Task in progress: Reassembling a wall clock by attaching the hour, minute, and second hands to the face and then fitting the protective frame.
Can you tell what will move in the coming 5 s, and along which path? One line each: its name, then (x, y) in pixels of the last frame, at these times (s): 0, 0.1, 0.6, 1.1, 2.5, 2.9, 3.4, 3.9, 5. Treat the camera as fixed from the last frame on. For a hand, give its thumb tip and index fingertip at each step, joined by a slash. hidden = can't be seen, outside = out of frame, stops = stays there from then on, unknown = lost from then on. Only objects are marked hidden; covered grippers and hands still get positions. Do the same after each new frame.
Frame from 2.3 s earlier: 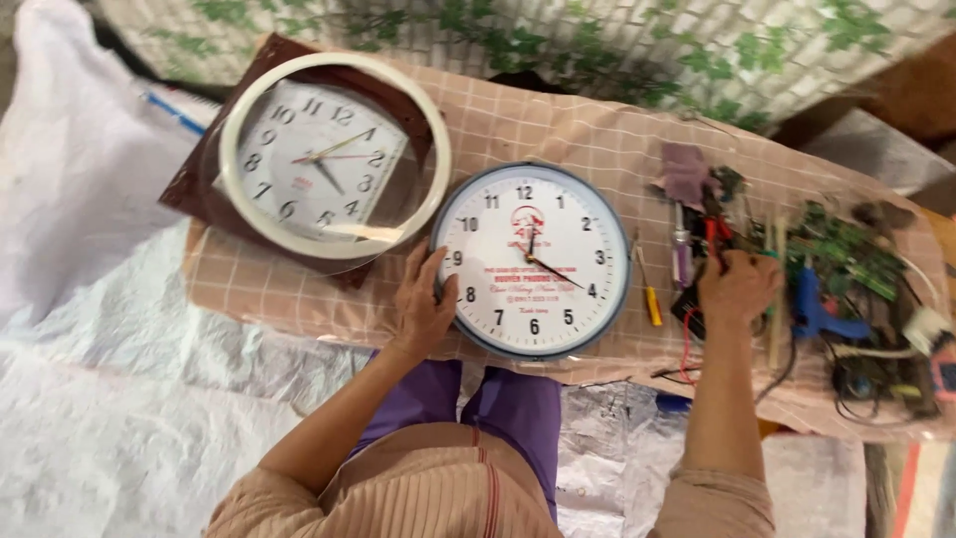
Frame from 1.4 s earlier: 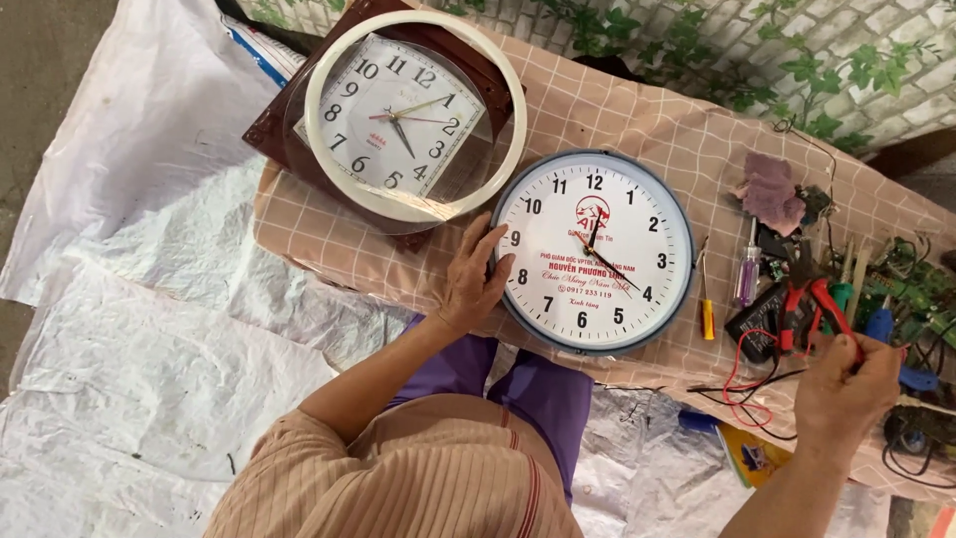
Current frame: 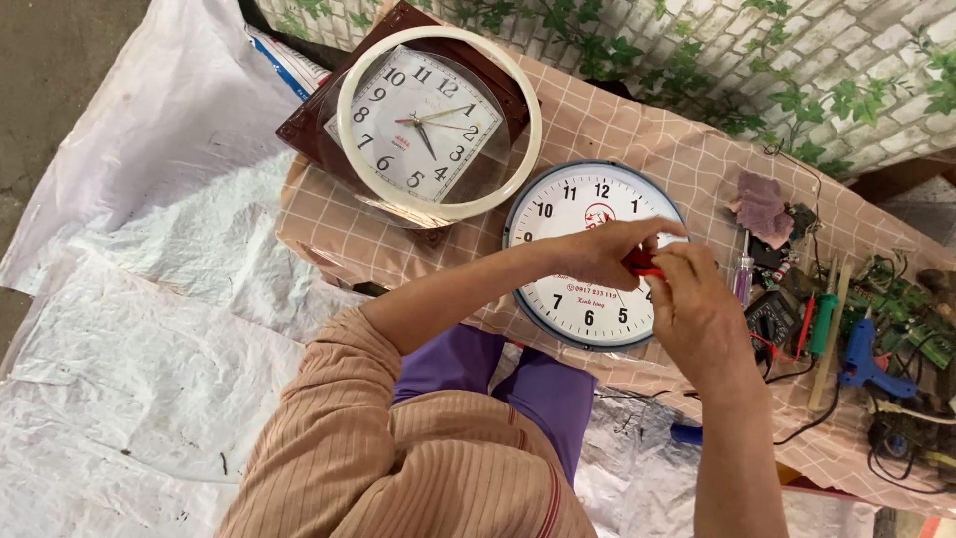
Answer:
red and black pliers: (642, 263) (645, 262) (649, 236) (629, 239) (628, 238) (626, 243) (616, 241) (660, 245) (740, 288)
left hand: (627, 281)/(687, 235) (631, 272)/(663, 260) (625, 249)/(643, 246) (614, 247)/(617, 236) (595, 255)/(658, 216) (604, 249)/(649, 243) (582, 242)/(629, 243) (628, 259)/(667, 258) (530, 255)/(530, 232)
right hand: (645, 276)/(657, 263) (647, 265)/(653, 246) (672, 227)/(674, 229) (664, 220)/(665, 224) (653, 221)/(659, 214) (653, 228)/(659, 227) (648, 234)/(653, 231) (683, 231)/(692, 230) (761, 296)/(779, 317)

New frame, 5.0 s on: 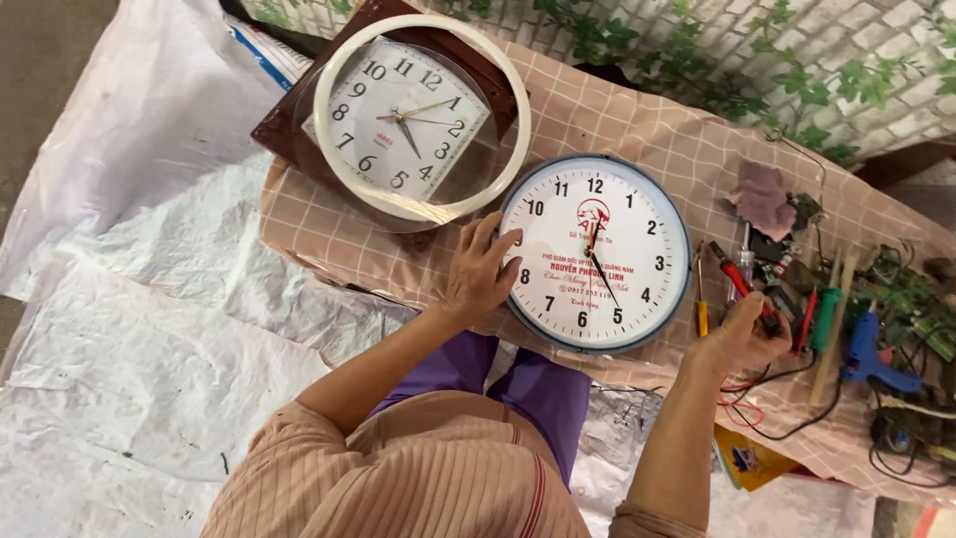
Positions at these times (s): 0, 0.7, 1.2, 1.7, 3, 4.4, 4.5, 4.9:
red and black pliers: (739, 284) (714, 287) (706, 280) stops
thin red second hand: (595, 236) (595, 236) (595, 236) (591, 231) (600, 251) (564, 251) (565, 251) (572, 241)
left hand: (518, 256)/(518, 232) (509, 249)/(502, 218) stops
right hand: (761, 294)/(779, 315) (707, 315)/(745, 311) (694, 310)/(728, 306) (600, 254)/(602, 253) stops

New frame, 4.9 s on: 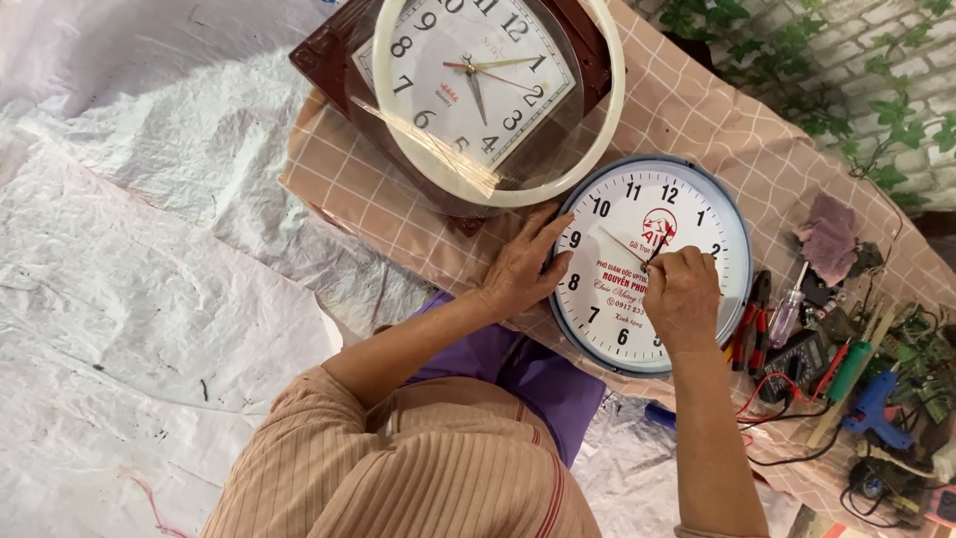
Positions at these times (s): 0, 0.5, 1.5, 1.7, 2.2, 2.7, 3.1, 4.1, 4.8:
thin red second hand: (627, 248) (629, 246) (644, 238) (644, 239) (648, 237) (659, 242) (662, 250) (659, 272) (656, 274)

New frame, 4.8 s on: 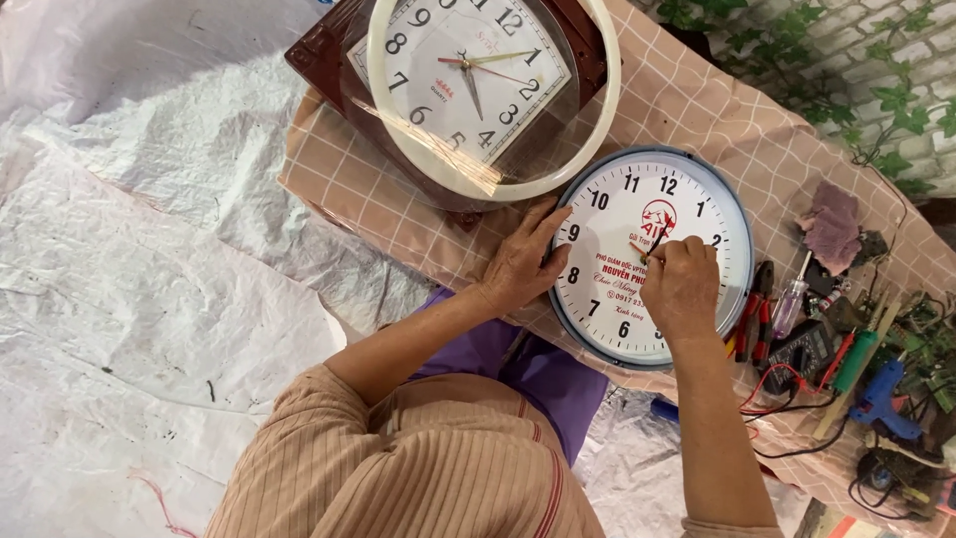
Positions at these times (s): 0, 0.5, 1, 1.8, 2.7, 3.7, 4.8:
thin red second hand: (656, 266) (658, 272) (654, 271) (642, 287) (618, 260) (642, 283) (646, 272)
left hand: (565, 247)/(571, 208) (565, 250)/(569, 212) (566, 247)/(572, 208) (562, 248)/(569, 211) (562, 248)/(569, 212) (566, 250)/(573, 213) (653, 253)/(638, 250)
right hand: (656, 259)/(657, 257) (666, 259)/(670, 256) (655, 261)/(658, 260) (656, 263)/(650, 260) (656, 261)/(655, 258) (674, 259)/(667, 242) (683, 257)/(666, 253)

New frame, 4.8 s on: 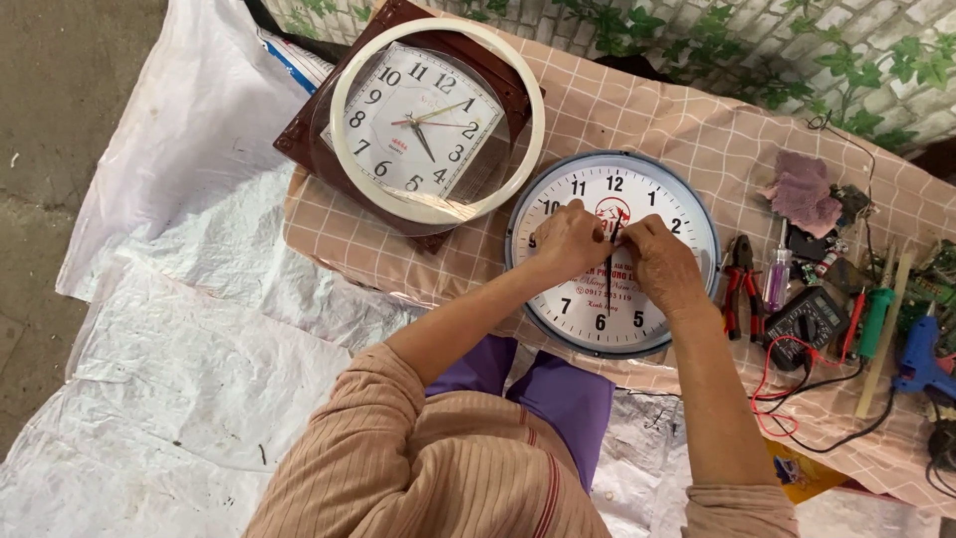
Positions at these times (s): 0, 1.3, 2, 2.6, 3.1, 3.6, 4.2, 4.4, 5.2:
thin red second hand: (611, 265) (583, 258) stops
left hand: (606, 243)/(594, 244) (603, 237)/(593, 237) (510, 263)/(505, 240) (508, 267)/(503, 243) (466, 264)/(468, 251) (507, 271)/(495, 233) (512, 269)/(496, 228) (459, 229)/(466, 214) (335, 109)/(340, 114)
right hand: (634, 241)/(618, 241) (644, 260)/(638, 249) (636, 323)/(634, 318) (639, 349)/(637, 341) (607, 366)/(607, 358) (633, 353)/(670, 346) (650, 341)/(689, 327) (653, 344)/(687, 332) (516, 263)/(527, 237)

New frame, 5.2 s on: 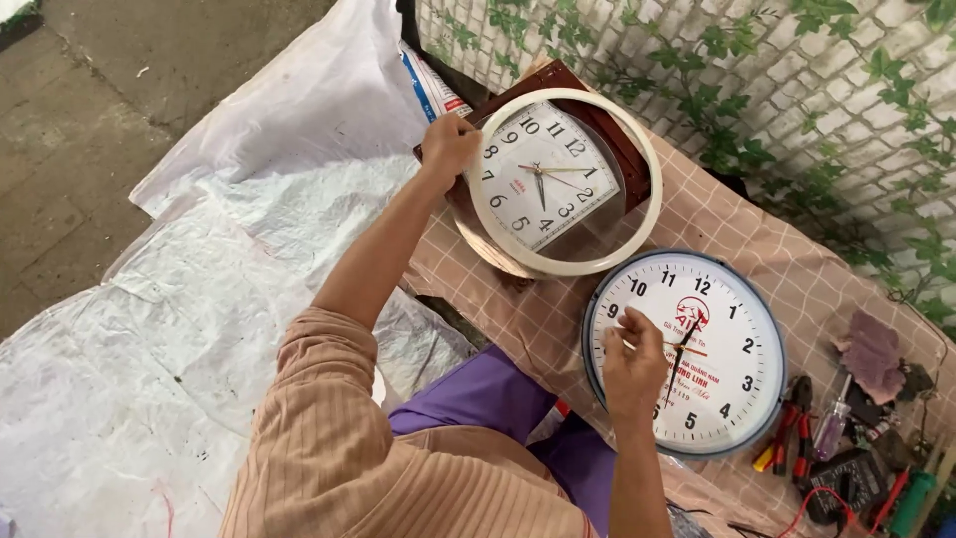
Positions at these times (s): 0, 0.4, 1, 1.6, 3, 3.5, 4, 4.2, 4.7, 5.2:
clear round glass cover: (541, 185) (538, 187) (590, 192) (682, 363) (677, 356) stops
left hand: (477, 138)/(479, 143) (476, 129)/(474, 127) (515, 125)/(516, 126) (630, 293)/(634, 282) (622, 317)/(619, 288) (621, 317)/(618, 289) (619, 315)/(617, 287) (616, 315)/(617, 286) (619, 317)/(611, 278) (615, 314)/(606, 277)
right hand: (613, 332)/(628, 312) (595, 302)/(618, 281) (637, 311)/(666, 299) (735, 449)/(780, 447) (743, 415)/(789, 416) (739, 413)/(783, 417) (740, 413)/(785, 416) (740, 412)/(785, 416) (747, 420)/(790, 422) (745, 428)/(774, 430)

